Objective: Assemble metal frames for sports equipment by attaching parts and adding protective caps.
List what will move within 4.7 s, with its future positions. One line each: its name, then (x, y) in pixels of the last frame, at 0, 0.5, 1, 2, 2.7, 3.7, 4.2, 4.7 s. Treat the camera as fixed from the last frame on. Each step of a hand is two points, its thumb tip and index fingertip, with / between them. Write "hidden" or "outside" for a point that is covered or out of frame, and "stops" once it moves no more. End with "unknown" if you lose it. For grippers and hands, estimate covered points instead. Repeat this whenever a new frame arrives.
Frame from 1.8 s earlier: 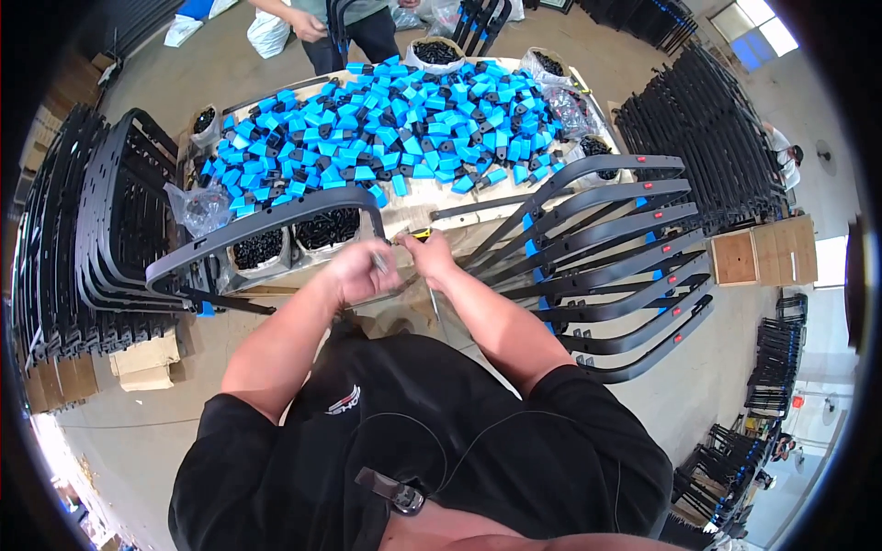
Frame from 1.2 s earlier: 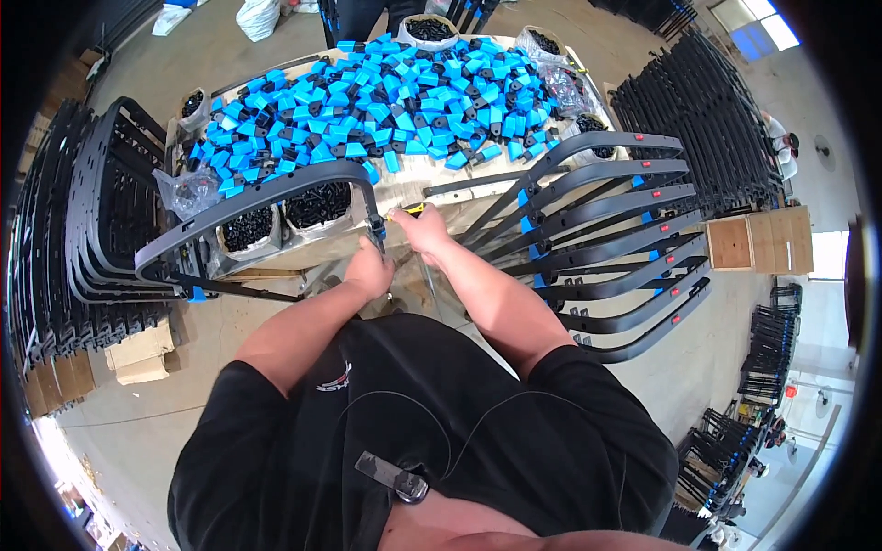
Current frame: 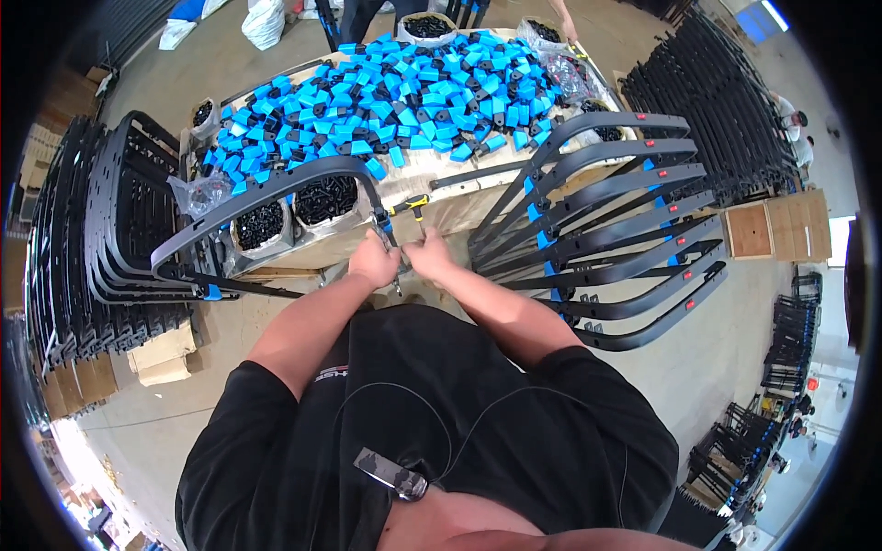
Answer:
black U-shaped metal frame with blue caps: (256, 194) (256, 194) (256, 194) (253, 208) (264, 209) (228, 214) (224, 217) (235, 215)
silver T-handle socket wrench: (394, 266) (330, 268) (260, 265) (269, 246) stops
yellow and black T-handle hex key: (412, 205) (414, 201) (444, 246) hidden (255, 208) stops
left hand: (394, 250)/(377, 243) (333, 240)/(331, 242) (256, 257)/(258, 256) (232, 284)/(225, 285) (229, 288)/(223, 288) (219, 293)/(220, 297) (218, 290)/(215, 301) (228, 294)/(215, 290)
right hand: (406, 244)/(421, 237) (398, 215)/(423, 201) (425, 249)/(433, 249) (390, 220)/(416, 216) (395, 236)/(414, 233) (397, 218)/(391, 225) (383, 218)/(396, 224) (389, 234)/(401, 230)

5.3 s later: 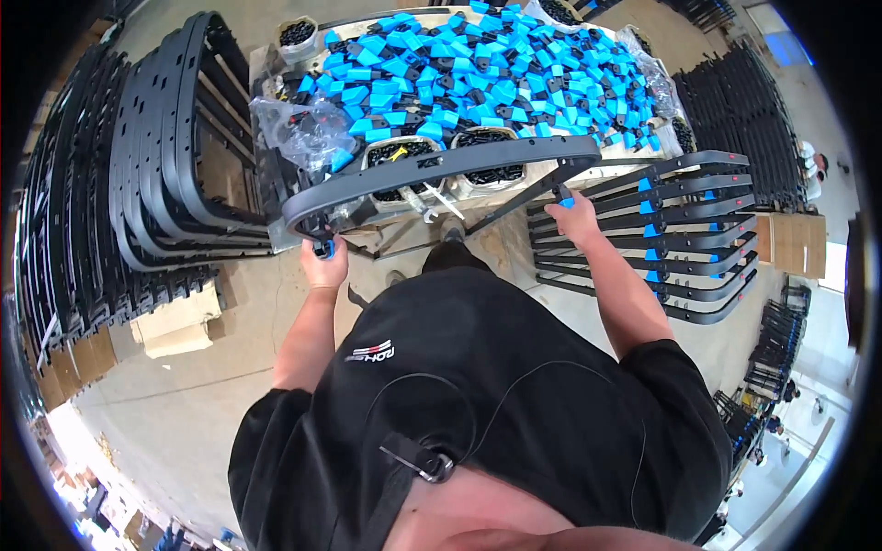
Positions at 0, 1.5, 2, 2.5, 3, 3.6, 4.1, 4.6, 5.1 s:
small red and black plastic clip: hidden hidden hidden hidden hidden hidden (347, 120) (375, 162) (412, 152)
left hand: (337, 237)/(324, 230) (339, 250)/(316, 235) (275, 181)/(274, 170) (300, 138)/(288, 126) (312, 142)/(307, 133) (329, 144)/(326, 127) (360, 133)/(355, 115) (399, 173)/(401, 151) (417, 164)/(412, 145)
right hand: (547, 207)/(553, 200) (538, 66)/(547, 58) (432, 103)/(438, 101) (428, 115)/(437, 115) (421, 113)/(428, 109) (422, 112)/(434, 112) (423, 103)/(433, 104) (424, 98)/(437, 101) (426, 98)/(441, 103)

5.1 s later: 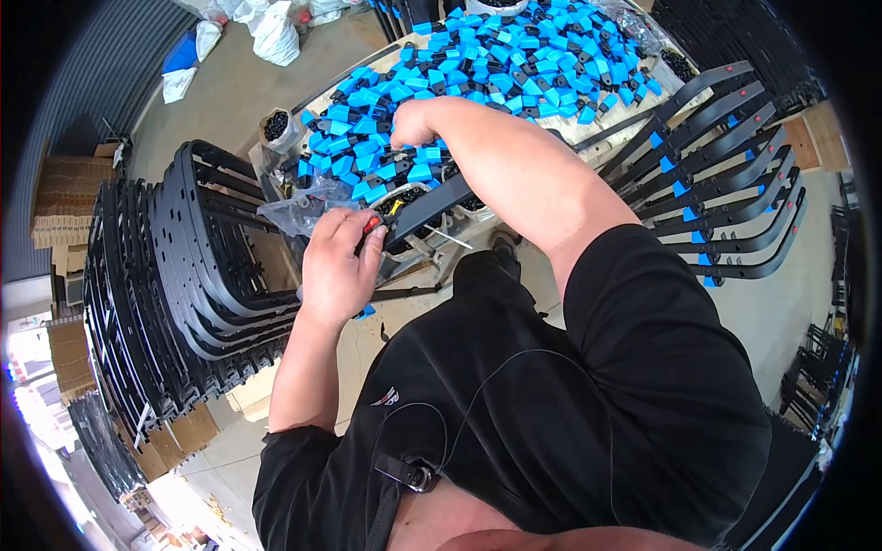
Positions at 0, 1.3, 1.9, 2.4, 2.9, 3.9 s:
black U-shaped metal frame with blue caps: (413, 216) (407, 216) (485, 320) (590, 327) (752, 342) (809, 271)
small red and black plastic clip: (372, 225) (387, 224) (451, 304) (570, 321) (729, 329) (796, 251)
left hand: (379, 233)/(371, 218) (392, 246)/(377, 213) (455, 320)/(446, 292) (490, 340)/(486, 339) (694, 339)/(696, 343) (765, 281)/(761, 281)
right hand: (395, 150)/(413, 148) (393, 145)/(414, 143) (444, 229)/(452, 217) (663, 280)/(665, 266) (765, 306)/(750, 320) (673, 421)/(668, 427)

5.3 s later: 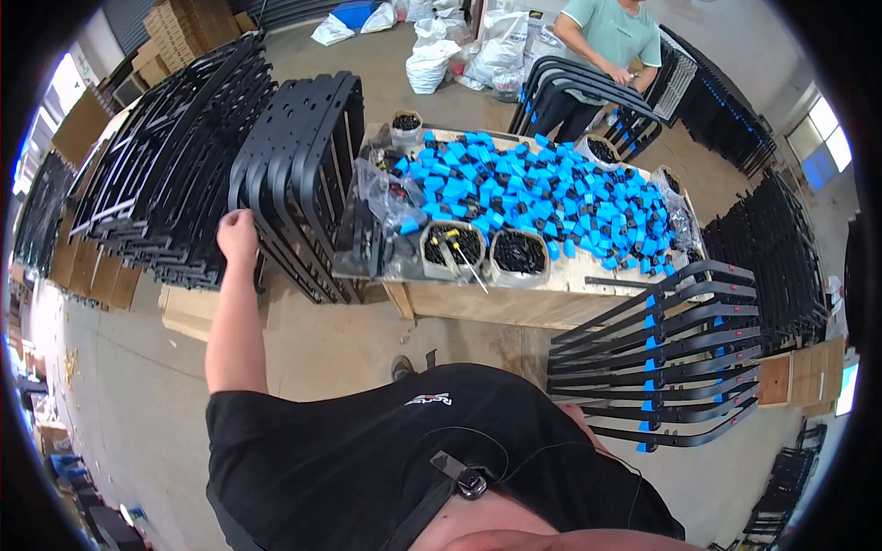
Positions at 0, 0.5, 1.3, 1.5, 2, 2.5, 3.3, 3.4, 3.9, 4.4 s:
black U-shaped metal frame: (251, 149) (257, 135) (209, 266) (238, 306) (309, 313) (353, 345) (494, 302) (490, 288) (486, 228) (498, 237)
left hand: (251, 211)/(249, 212) (238, 161)/(246, 180) (230, 342)/(247, 353) (277, 378)/(297, 388) (385, 375)/(382, 365) (244, 358)/(230, 344) (364, 273)/(369, 288) (369, 254)/(371, 266) (383, 201)/(387, 214) (420, 194)/(412, 189)
right hand: (554, 408)/(557, 413) (532, 400)/(539, 406) (521, 344)/(526, 351) (510, 346)/(514, 348) (416, 368)/(409, 347) (454, 355)/(457, 342) (591, 308)/(599, 300) (587, 300)/(595, 293) (578, 248)/(586, 242) (534, 314)/(544, 302)

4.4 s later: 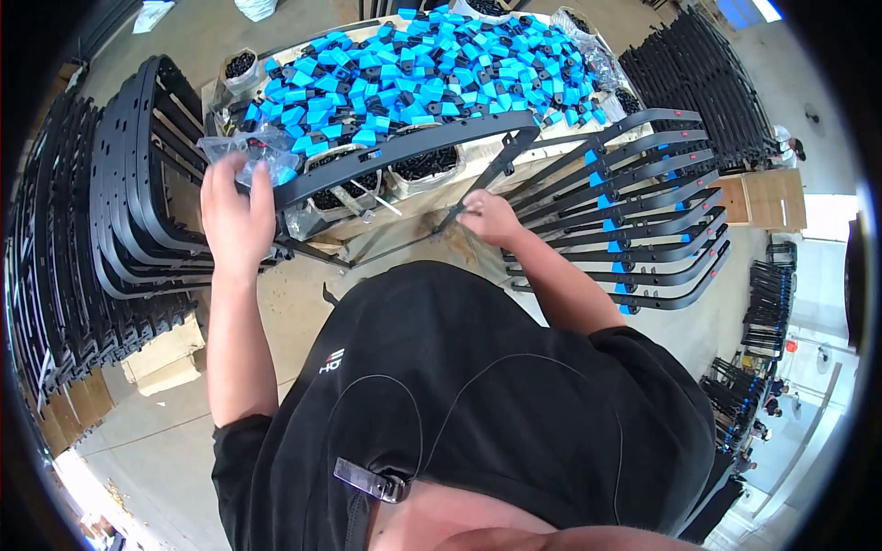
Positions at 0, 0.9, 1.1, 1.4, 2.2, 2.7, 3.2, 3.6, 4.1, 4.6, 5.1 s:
handful of black bolts: hidden hidden hidden hidden hidden (449, 156) (479, 225) (503, 241) (519, 262) (499, 229) (497, 218)
left hand: (262, 165)/(252, 162) (287, 149)/(279, 158) (284, 149)/(275, 157) (283, 148)/(273, 156) (284, 145)/(276, 156) (280, 146)/(275, 156) (373, 216)/(367, 214) (365, 182)/(350, 164) (348, 174)/(342, 165) (382, 168)/(371, 165) (456, 180)/(460, 168)
right hand: (463, 214)/(469, 196) (434, 163)/(427, 158) (428, 166)/(424, 161) (426, 145)/(424, 143) (428, 156)/(429, 148) (446, 145)/(446, 150) (469, 211)/(463, 212) (504, 236)/(489, 226) (516, 251)/(510, 250) (495, 213)/(497, 221) (482, 187)/(498, 208)

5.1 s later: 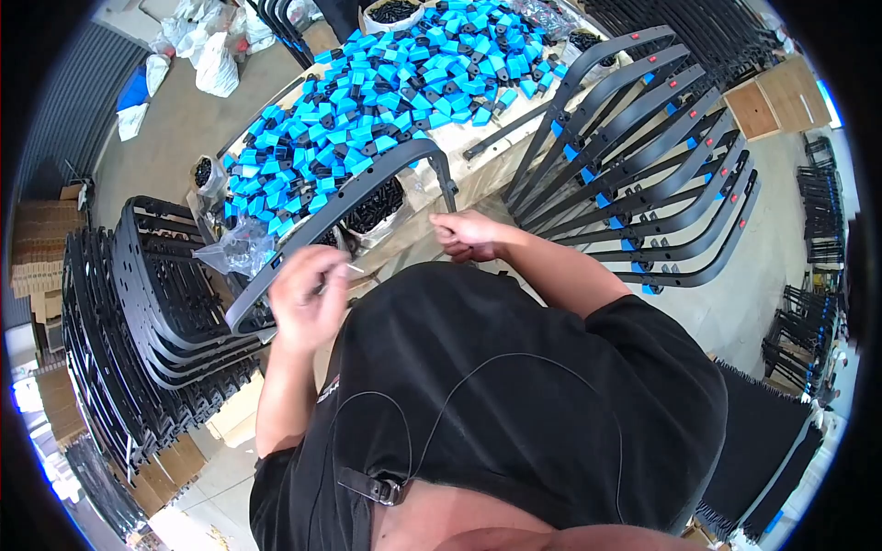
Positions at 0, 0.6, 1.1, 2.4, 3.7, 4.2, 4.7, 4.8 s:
black U-shaped metal frame: (328, 214) (339, 217) (345, 224) (320, 215) stops
handful of black bolts: (456, 242) hidden hidden hidden (496, 205) (494, 201) (493, 212) (492, 212)
small black nuts: (320, 282) (280, 243) (280, 243) hidden hidden hidden hidden hidden
blue and black plastic caps: hidden hidden hidden (403, 276) (416, 240) (409, 247) stops
left hand: (341, 263)/(339, 250) (290, 228)/(285, 233) (290, 227)/(284, 231) (428, 303)/(407, 253) (423, 236)/(420, 230) (416, 242)/(409, 228) (419, 244)/(414, 235) (420, 244)/(415, 237)
right hand: (432, 216)/(454, 232) (466, 122)/(479, 127) (461, 122)/(479, 115) (395, 287)/(421, 289) (484, 190)/(471, 196) (490, 192)/(469, 190) (484, 201)/(477, 204) (481, 199)/(470, 206)

